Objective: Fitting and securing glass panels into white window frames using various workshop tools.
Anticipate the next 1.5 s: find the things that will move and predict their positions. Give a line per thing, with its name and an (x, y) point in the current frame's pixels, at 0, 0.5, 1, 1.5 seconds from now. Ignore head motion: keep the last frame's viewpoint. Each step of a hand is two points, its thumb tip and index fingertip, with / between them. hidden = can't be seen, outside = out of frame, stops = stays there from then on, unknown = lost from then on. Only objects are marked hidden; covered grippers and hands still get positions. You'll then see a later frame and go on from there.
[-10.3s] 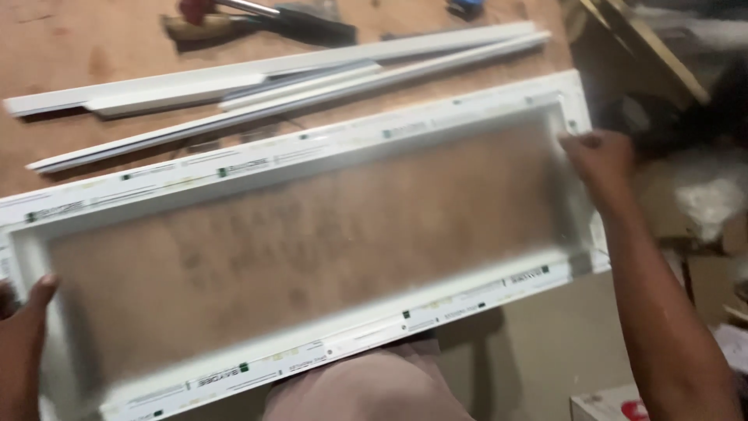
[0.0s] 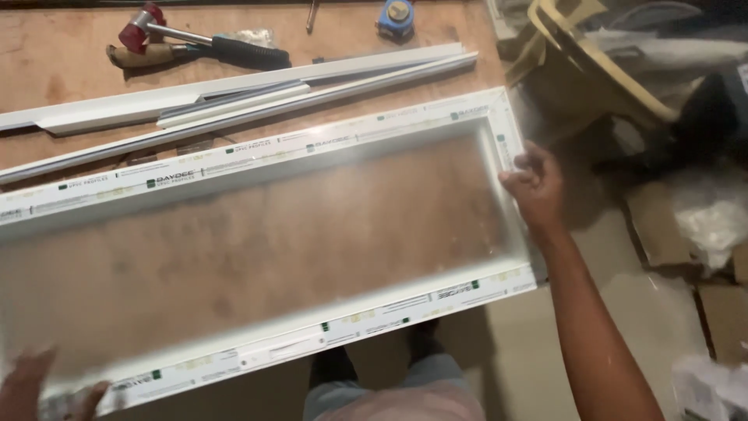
frosted glass panel: (248, 243) (336, 221) stops
left hand: (113, 390)/(70, 359) (382, 338)/(343, 302) (454, 286)/(419, 265) (496, 282)/(465, 275)
right hand: (504, 176)/(524, 146) (490, 165)/(500, 126) (517, 168)/(510, 125) (474, 41)/outside

